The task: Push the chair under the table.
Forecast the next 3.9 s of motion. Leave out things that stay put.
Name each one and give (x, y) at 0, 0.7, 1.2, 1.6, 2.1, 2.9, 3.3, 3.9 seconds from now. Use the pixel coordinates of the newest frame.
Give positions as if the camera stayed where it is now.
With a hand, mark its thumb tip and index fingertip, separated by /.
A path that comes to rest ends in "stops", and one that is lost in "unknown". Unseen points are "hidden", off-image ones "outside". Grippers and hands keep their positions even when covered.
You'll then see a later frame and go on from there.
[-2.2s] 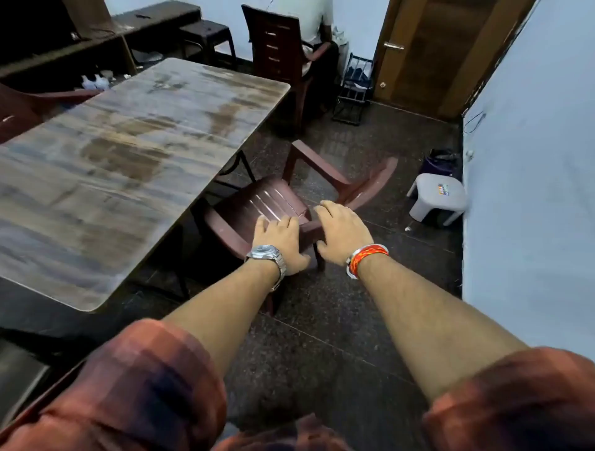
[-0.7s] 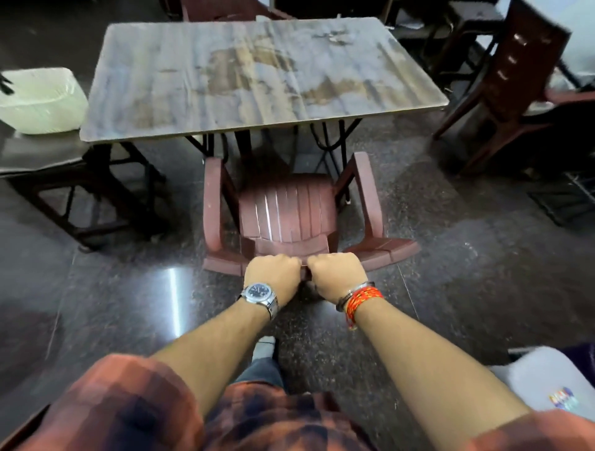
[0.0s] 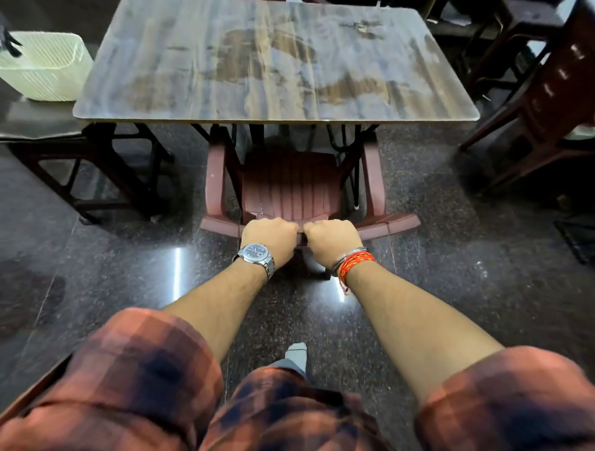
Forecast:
maroon plastic armchair with sticker: (296, 200) (299, 177) (307, 170) stops
left hand: (288, 235)/(287, 235) (297, 205)/(293, 204) (397, 171)/(376, 158) (474, 108)/(462, 76) (501, 54)/(483, 33) outside outside outside
right hand: (311, 233)/(310, 230) (314, 200)/(314, 199) (384, 171)/(380, 161) (491, 107)/(503, 79) (512, 51)/(522, 28) outside outside outside

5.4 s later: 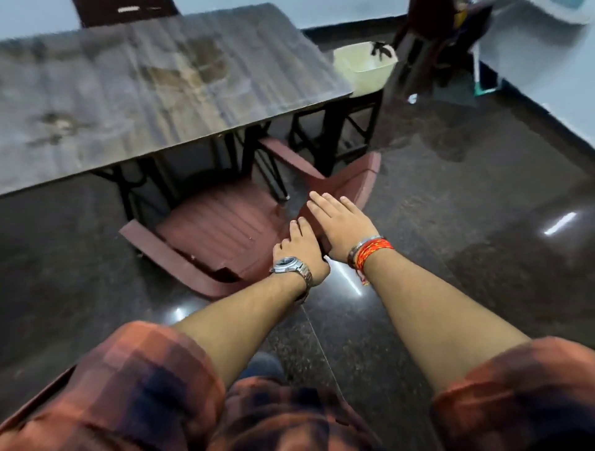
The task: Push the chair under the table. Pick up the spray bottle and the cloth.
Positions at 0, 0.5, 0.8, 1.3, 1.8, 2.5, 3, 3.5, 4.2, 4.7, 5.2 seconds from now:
maroon plastic armchair: (256, 228) (264, 228) (265, 226) (259, 226) (236, 211) (217, 194) (214, 192) (230, 235) stops
left hand: (324, 259)/(300, 214) (336, 233)/(332, 226) (331, 224)/(330, 226) (295, 266)/(293, 258) (248, 240)/(251, 235) (211, 210)/(211, 203) (236, 203)/(225, 188) (308, 121)/(285, 114) (376, 65)/(358, 49) (379, 39)/(365, 24) (380, 40)/(361, 31)
right hand: (327, 243)/(310, 199) (350, 225)/(330, 206) (345, 218)/(340, 211) (318, 245)/(312, 244) (273, 218)/(270, 218) (231, 193)/(230, 189) (241, 201)/(229, 186) (326, 110)/(325, 101) (378, 62)/(382, 47) (385, 39)/(391, 30) (382, 40)/(381, 29)

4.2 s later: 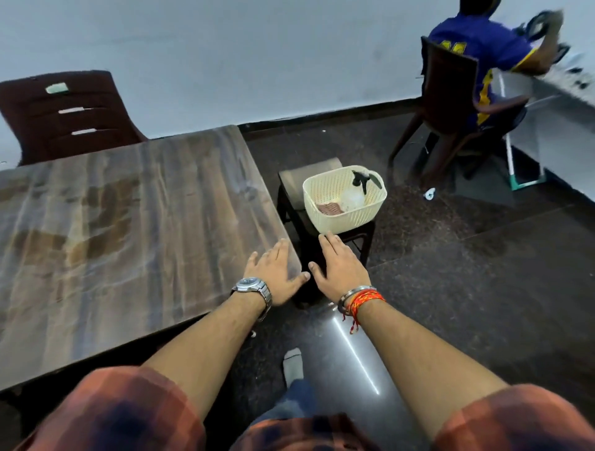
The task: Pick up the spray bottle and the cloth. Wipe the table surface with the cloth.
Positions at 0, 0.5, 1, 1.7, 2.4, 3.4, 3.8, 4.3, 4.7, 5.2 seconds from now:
white spray bottle with black nozzle: (354, 193) (354, 193) (354, 193) (339, 179) (319, 166) (308, 199) (290, 200) (239, 252) (208, 302) (176, 321)
red checkered cloth: (329, 208) (329, 208) (329, 208) (329, 208) (329, 208) (326, 211) (324, 187) (277, 171) (234, 196) (213, 212)
left hand: (307, 270)/(286, 235) (335, 198)/(319, 173) (349, 182)/(326, 167) (344, 173)/(316, 162) (326, 152)/(321, 151) (300, 162)/(300, 169) (275, 161)/(276, 169) (214, 198)/(221, 212) (185, 242)/(190, 255) (145, 261)/(152, 273)
right hand: (313, 262)/(323, 233) (348, 192)/(359, 176) (356, 177)/(355, 161) (346, 159)/(336, 150) (323, 138)/(315, 124) (331, 218)/(343, 206) (325, 183)/(327, 192) (279, 179)/(282, 181) (230, 212)/(231, 212) (204, 236)/(197, 226)

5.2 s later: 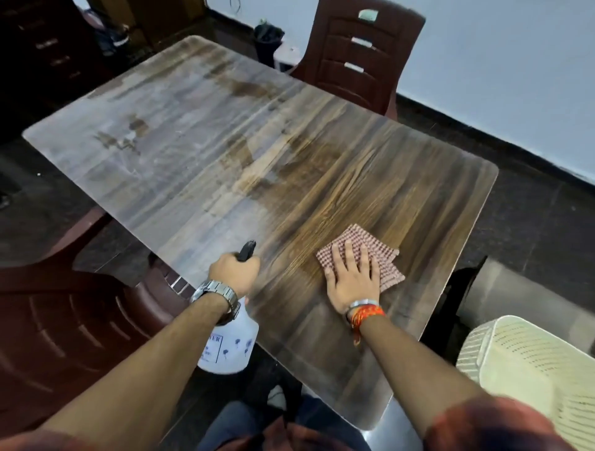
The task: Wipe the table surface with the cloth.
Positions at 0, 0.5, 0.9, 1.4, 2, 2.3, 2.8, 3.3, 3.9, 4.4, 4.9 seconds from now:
white spray bottle with black nozzle: (230, 327) (188, 332) (156, 344) (139, 358) (167, 352) (202, 314) (229, 283) (241, 208) (296, 151) (323, 147) (331, 153)
red checkered cloth: (360, 259) (281, 240) (302, 291) (290, 317) (323, 331) (342, 313) (310, 237) (296, 184) (406, 139) (391, 132) (472, 176)
left hand: (256, 258)/(252, 272) (212, 261)/(210, 272) (202, 281)/(191, 296) (193, 296)/(181, 310) (220, 294)/(214, 305) (246, 257)/(240, 273) (255, 223)/(250, 236) (265, 158)/(260, 169) (326, 114)/(320, 121) (353, 111)/(346, 119) (362, 117)/(352, 124)
right hand: (329, 270)/(336, 250) (248, 254)/(253, 231) (266, 297)/(282, 275) (246, 321)/(266, 300) (285, 329)/(306, 306) (307, 308)/(324, 290) (281, 249)/(284, 231) (271, 190)/(272, 176) (381, 135)/(394, 126) (371, 131)/(375, 122) (450, 166)/(466, 158)

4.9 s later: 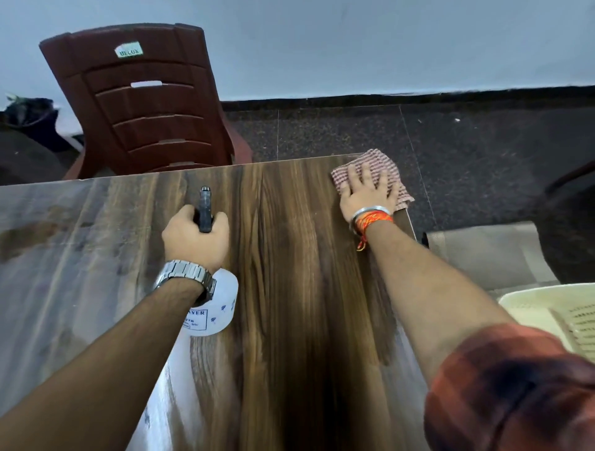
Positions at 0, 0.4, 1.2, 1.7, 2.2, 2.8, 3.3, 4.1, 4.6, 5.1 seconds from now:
white spray bottle with black nozzle: (208, 288) (235, 336) outside outside outside outside outside outside outside outside
red checkered cloth: (372, 181) (324, 247) (441, 414) outside outside outside outside outside outside outside
left hand: (213, 214)/(207, 230) (247, 251)/(240, 265) (270, 428)/(258, 444) outside outside outside outside outside outside outside
right hand: (345, 186)/(352, 166) (297, 269)/(292, 244) (400, 423)/(409, 380) outside outside outside outside outside outside outside

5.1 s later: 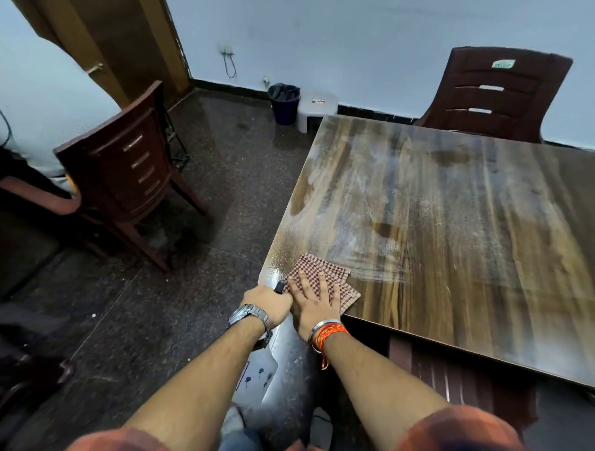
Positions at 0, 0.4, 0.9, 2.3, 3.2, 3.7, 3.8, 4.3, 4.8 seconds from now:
white spray bottle with black nozzle: (258, 364) (224, 322) (213, 259) (274, 121) (322, 92) (338, 82) (342, 84) (392, 94) (442, 100)
red checkered cloth: (322, 284) (298, 266) (302, 241) (334, 133) (353, 124) (343, 122) (345, 126) (403, 132) (467, 143)
left hand: (285, 291)/(276, 305) (261, 263)/(254, 275) (260, 220)/(251, 229) (309, 112)/(304, 117) (353, 98)/(347, 94) (360, 88)/(357, 87) (365, 89)/(362, 89) (416, 101)/(411, 106) (472, 109)/(466, 114)
right hand: (294, 302)/(291, 275) (266, 286)/(275, 252) (275, 237)/(291, 227) (323, 123)/(337, 123) (347, 114)/(364, 114) (344, 114)/(356, 121) (344, 116)/(354, 127) (405, 119)/(417, 134) (467, 133)/(483, 142)

